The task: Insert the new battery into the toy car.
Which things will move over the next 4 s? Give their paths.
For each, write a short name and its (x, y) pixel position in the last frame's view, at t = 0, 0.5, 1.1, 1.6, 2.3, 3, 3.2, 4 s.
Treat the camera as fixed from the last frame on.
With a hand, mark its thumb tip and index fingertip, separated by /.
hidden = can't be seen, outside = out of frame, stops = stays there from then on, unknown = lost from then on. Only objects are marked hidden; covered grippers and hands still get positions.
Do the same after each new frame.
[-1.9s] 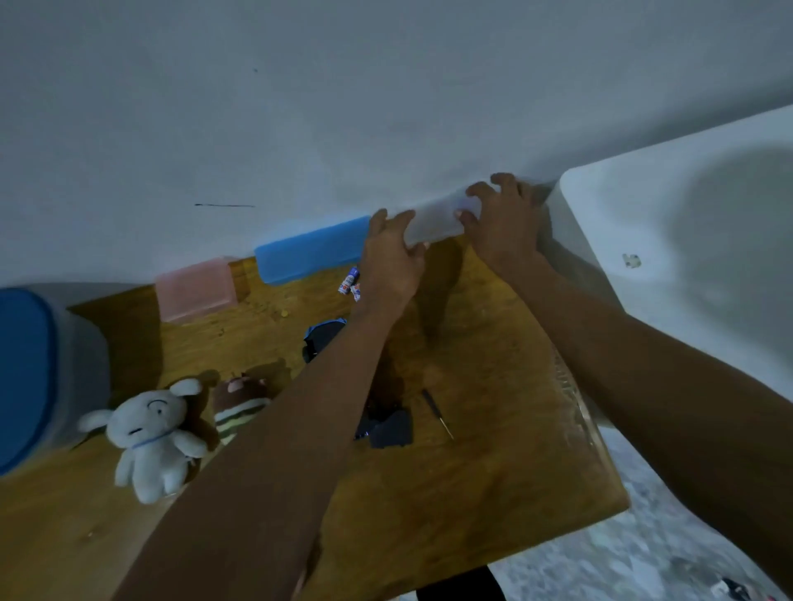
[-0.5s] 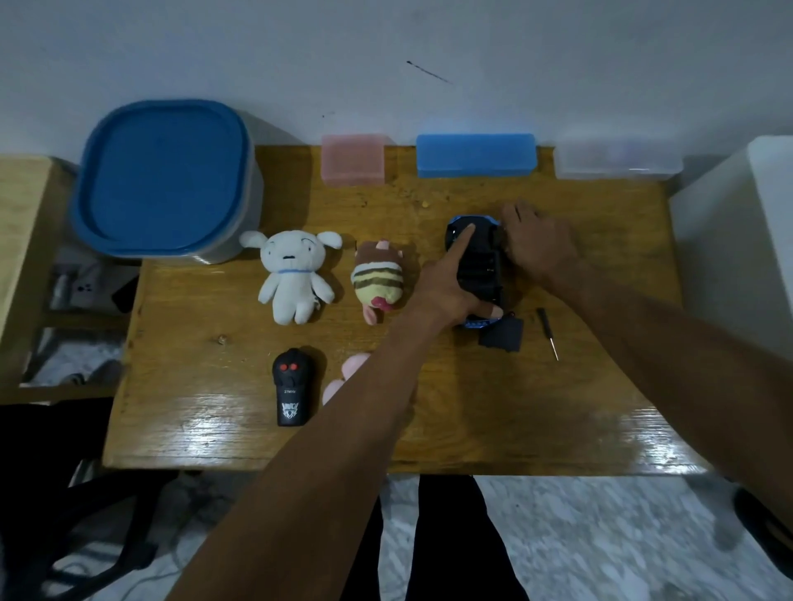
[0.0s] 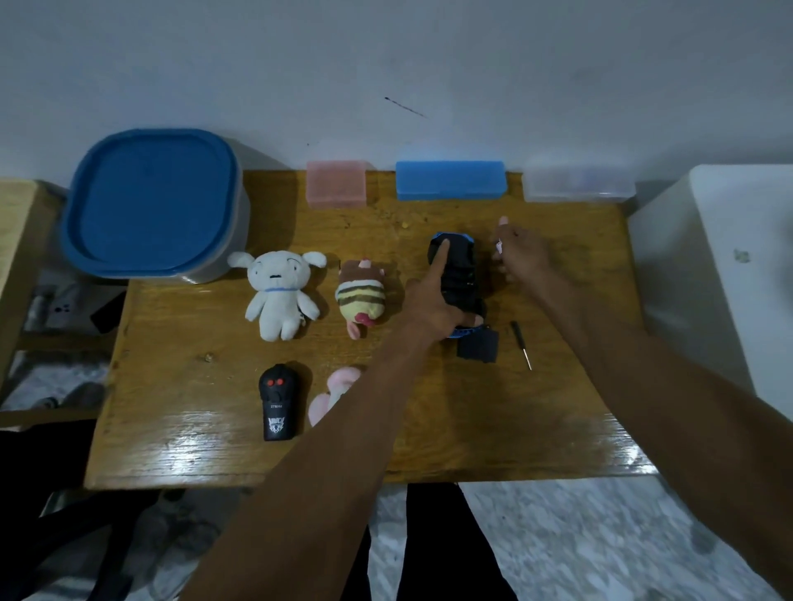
blue toy car: (457, 283) (451, 270) (440, 269) (442, 263) (436, 262) (437, 250) (438, 247) (439, 258)
bunch of blue and white batteries: (499, 248) (500, 243) (463, 240) (473, 234) (462, 247) (456, 234) (470, 230) (441, 246)
left hand: (487, 331)/(446, 242) (472, 311)/(433, 232) (461, 314)/(423, 232) (463, 307)/(426, 220) (453, 310)/(419, 221) (456, 299)/(423, 207) (455, 295)/(424, 204) (453, 306)/(432, 216)
right hand: (503, 217)/(490, 242) (497, 194)/(484, 236) (452, 236)/(458, 247) (458, 222)/(479, 227) (456, 238)/(467, 238) (441, 232)/(457, 238) (453, 216)/(467, 240) (433, 251)/(434, 238)

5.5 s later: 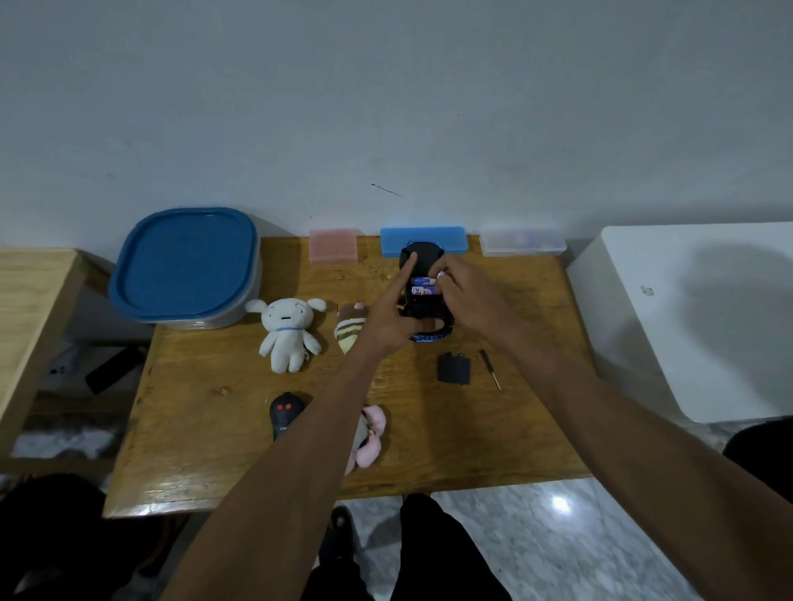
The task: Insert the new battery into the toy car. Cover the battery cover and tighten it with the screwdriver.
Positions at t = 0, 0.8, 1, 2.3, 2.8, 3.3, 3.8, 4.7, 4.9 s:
blue toy car: (425, 292) (413, 282) (413, 277) (428, 298) (427, 303) (427, 293) (424, 296) (428, 301) (430, 303)
bunch of blue and white batteries: (424, 286) (416, 279) (416, 277) (428, 297) (427, 303) (426, 293) hidden hidden hidden
black battery cover: (454, 368) (454, 368) (454, 368) (454, 367) (451, 365) (450, 268) (424, 293) (429, 300) (430, 302)
left hand: (437, 330)/(417, 263) (424, 320)/(400, 251) (426, 316)/(400, 249) (436, 335)/(414, 267) (433, 340)/(414, 272) (431, 331)/(415, 261) (427, 334)/(415, 264) (434, 336)/(421, 268) (436, 339)/(427, 278)
right hand: (439, 274)/(433, 274) (434, 281)/(443, 281) (426, 284)/(434, 287) (439, 371)/(464, 364) (463, 352)/(462, 350) (468, 256)/(468, 251) (436, 279)/(434, 273) (436, 282)/(436, 280) (436, 284)/(437, 282)

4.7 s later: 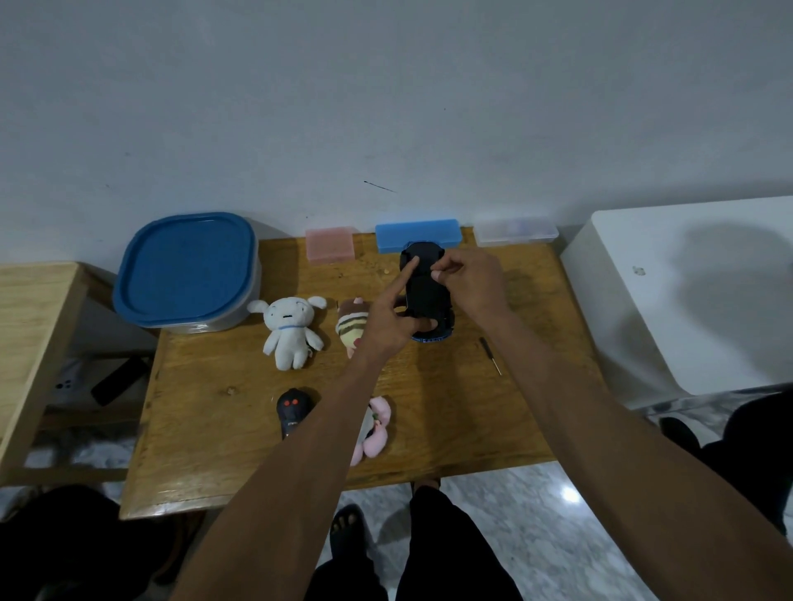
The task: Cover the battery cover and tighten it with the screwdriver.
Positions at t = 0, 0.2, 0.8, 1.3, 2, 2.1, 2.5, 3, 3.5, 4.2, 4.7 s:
small screwdriver: (491, 354) (491, 354) (491, 354) (489, 349) (487, 241) (479, 232) (458, 243) (455, 243) (449, 243) (450, 240) (458, 242)
left hand: (434, 325)/(417, 260) (435, 328)/(424, 269) (437, 323)/(428, 267) (441, 330)/(435, 275) (441, 319)/(431, 261) (441, 317)/(430, 259) (439, 318)/(428, 259) (437, 319)/(426, 259) (436, 318)/(424, 262) (444, 321)/(431, 265) (448, 324)/(436, 268)
right hand: (433, 273)/(432, 271) (433, 274)/(433, 272) (460, 263)/(470, 272) (491, 357)/(491, 363) (486, 250)/(482, 247) (474, 243)/(471, 244) (459, 245)/(461, 248) (455, 246)/(459, 248) (447, 248)/(451, 246) (451, 242)/(454, 230) (457, 244)/(461, 231)

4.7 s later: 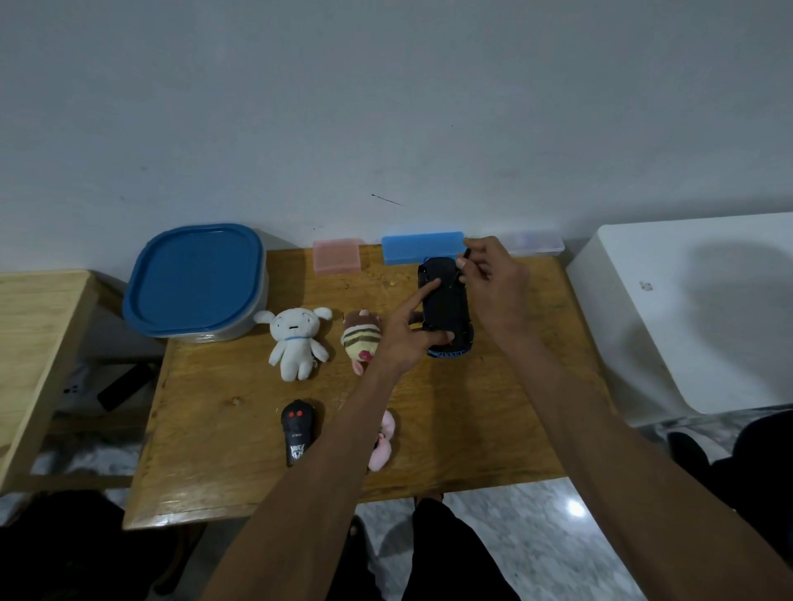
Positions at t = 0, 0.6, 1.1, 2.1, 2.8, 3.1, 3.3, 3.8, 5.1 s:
blue toy car: (445, 306) (448, 310) (446, 309) (448, 309) (450, 309) (451, 305) (452, 309) (447, 319) (448, 331)
black battery cover: (445, 305) (448, 308) (446, 308) (448, 308) (450, 308) (451, 304) (452, 308) (446, 316) (448, 328)
small screwdriver: (463, 259) (466, 260) (465, 263) (464, 260) (466, 259) (467, 257) (476, 264) (509, 268) (518, 277)
left hand: (453, 339)/(442, 282) (456, 342)/(441, 286) (453, 342)/(442, 285) (455, 342)/(444, 286) (458, 342)/(447, 286) (459, 339)/(446, 283) (460, 341)/(446, 287) (457, 348)/(425, 278) (455, 357)/(436, 303)
right hand: (462, 259)/(466, 246) (465, 260)/(469, 255) (460, 260)/(471, 257) (463, 260)/(472, 254) (458, 258)/(474, 250) (467, 259)/(473, 249) (465, 261)/(478, 261) (500, 260)/(516, 258) (513, 272)/(525, 270)

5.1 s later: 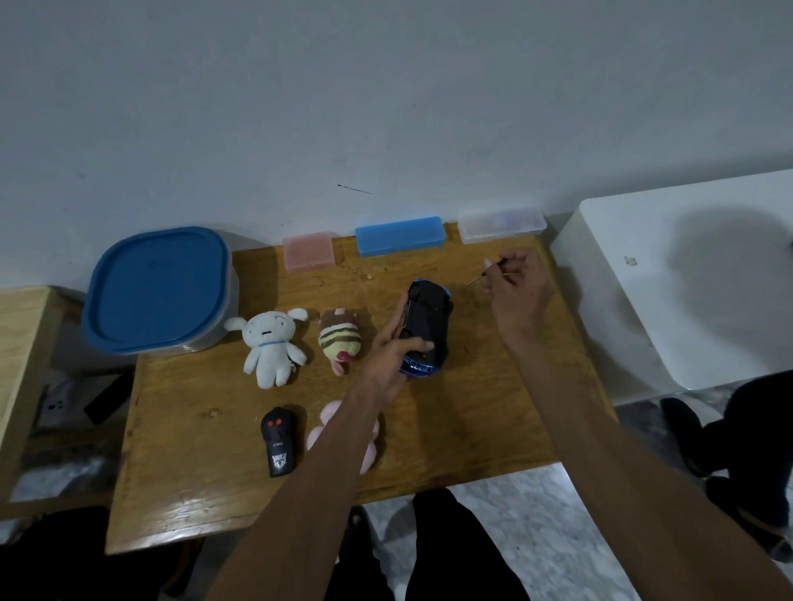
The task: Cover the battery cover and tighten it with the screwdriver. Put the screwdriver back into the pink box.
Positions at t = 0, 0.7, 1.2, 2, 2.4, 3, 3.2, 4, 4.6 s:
blue toy car: (425, 327) (422, 335) (427, 332) (412, 348) stops
small screwdriver: (492, 268) (480, 276) (472, 280) (339, 251) (326, 258) (326, 226) (326, 235) (319, 255) (319, 255)
left hand: (434, 354)/(412, 297) (448, 330)/(420, 289) (455, 355)/(440, 314) (307, 269)/(297, 250) (302, 267)/(296, 246) (288, 250)/(271, 220) (287, 256)/(268, 217) (289, 261)/(267, 215) (293, 267)/(293, 250)
right hand: (490, 260)/(502, 257) (487, 263)/(496, 259) (472, 292)/(473, 279) (333, 255)/(330, 249) (322, 260)/(319, 247) (319, 222)/(322, 214) (313, 237)/(317, 234) (320, 227)/(319, 214) (320, 255)/(321, 244)

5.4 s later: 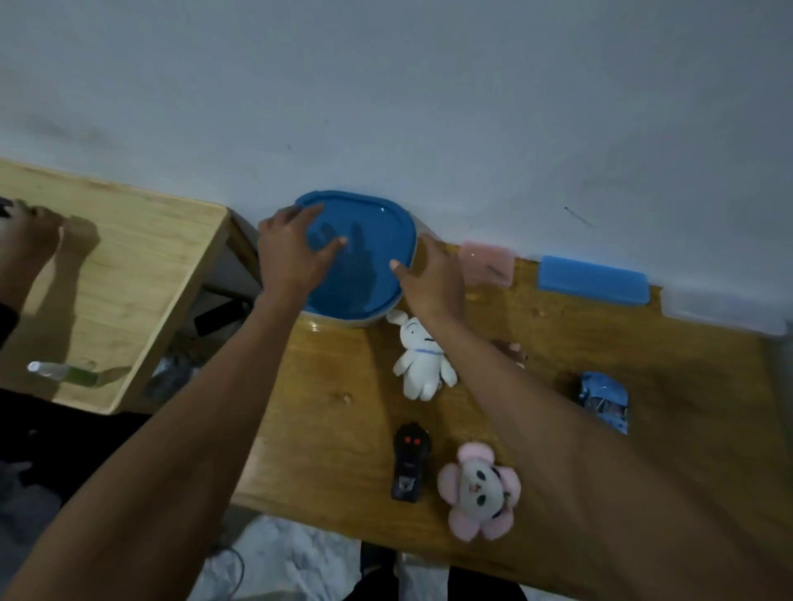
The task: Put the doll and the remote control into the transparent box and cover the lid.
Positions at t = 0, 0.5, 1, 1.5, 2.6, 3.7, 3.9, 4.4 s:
large blue container lid: (352, 254) (344, 255) (330, 248) (294, 370) (310, 427) stops
white dog plush: (423, 356) (423, 356) (423, 356) (423, 356) (433, 346) (372, 197) (336, 230) (343, 241)
brown striped plush: (512, 353) (512, 353) (512, 353) (512, 353) (498, 365) (421, 211) (371, 239) (371, 240)
left hand: (346, 237)/(317, 210) (329, 269)/(291, 234) (315, 270)/(267, 224) (276, 407)/(226, 345) (445, 381)/(425, 329) (384, 224)/(369, 167) (344, 250)/(330, 207) (346, 251)/(336, 213)
right hand: (392, 258)/(416, 237) (369, 270)/(403, 244) (343, 278)/(405, 229) (302, 414)/(376, 357) (479, 368)/(503, 342) (410, 236)/(435, 175) (365, 254)/(380, 208) (369, 257)/(383, 210)

